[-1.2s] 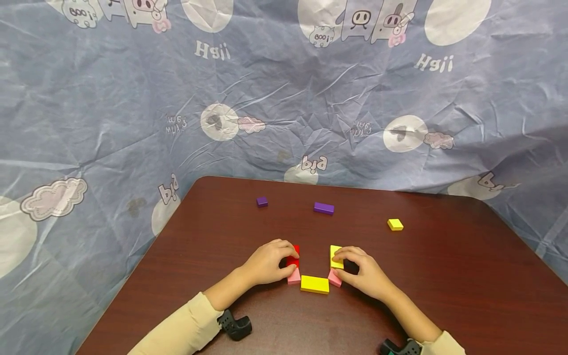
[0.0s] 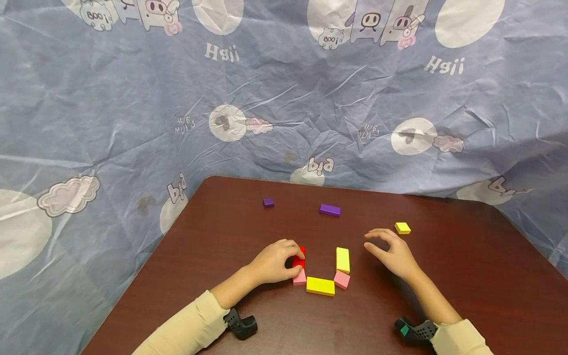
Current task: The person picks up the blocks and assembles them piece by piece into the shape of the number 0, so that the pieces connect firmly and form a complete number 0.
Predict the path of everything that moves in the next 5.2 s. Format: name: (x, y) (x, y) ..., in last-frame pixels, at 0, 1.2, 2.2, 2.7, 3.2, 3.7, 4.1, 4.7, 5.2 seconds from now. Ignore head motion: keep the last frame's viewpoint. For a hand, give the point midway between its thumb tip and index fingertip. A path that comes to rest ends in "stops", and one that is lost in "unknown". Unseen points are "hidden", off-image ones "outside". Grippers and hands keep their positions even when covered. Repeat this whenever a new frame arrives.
small yellow block: (403, 228) (402, 228) (365, 231) (348, 235) (338, 240) stops
right hand: (372, 242) (405, 225) (369, 229) (351, 233) (342, 237) (340, 239) (340, 239) (346, 246) (346, 247)

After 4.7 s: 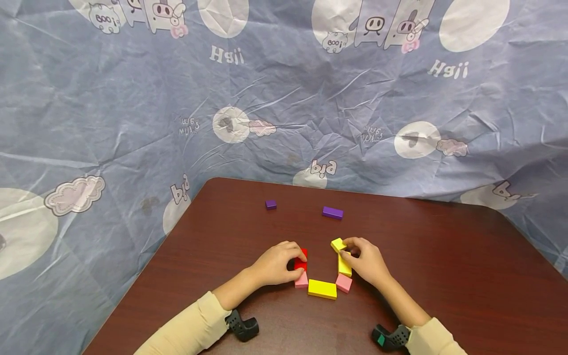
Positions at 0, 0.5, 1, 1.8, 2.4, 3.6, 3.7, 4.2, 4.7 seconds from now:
small purple block: (271, 205) (271, 205) (271, 205) hidden hidden (291, 210) (295, 215) (303, 226) (309, 235)
left hand: (310, 267) (311, 267) (311, 265) (289, 213) (280, 201) (300, 211) (303, 215) (312, 227) (319, 235)

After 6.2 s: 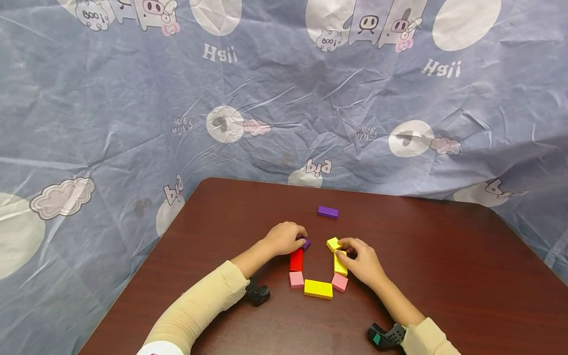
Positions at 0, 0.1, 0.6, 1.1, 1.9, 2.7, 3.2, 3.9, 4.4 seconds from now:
left hand: (312, 241) (312, 240) (310, 241) (309, 249) stops
right hand: (344, 250) (344, 250) (344, 250) (344, 250) (344, 250) (339, 217) (333, 211) stops

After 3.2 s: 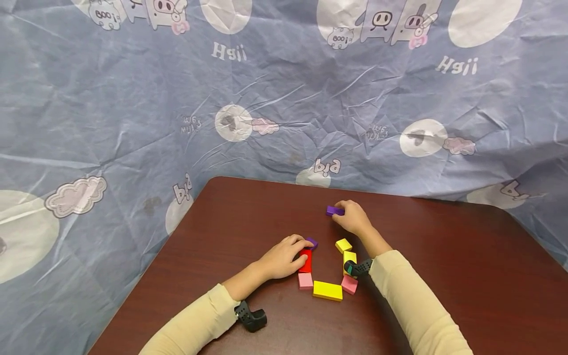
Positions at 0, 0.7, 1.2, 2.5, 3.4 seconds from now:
long purple block: (336, 212) (335, 213) (334, 215) (325, 235) (325, 239)
right hand: (341, 211) (339, 212) (339, 215) (327, 235) (328, 239)

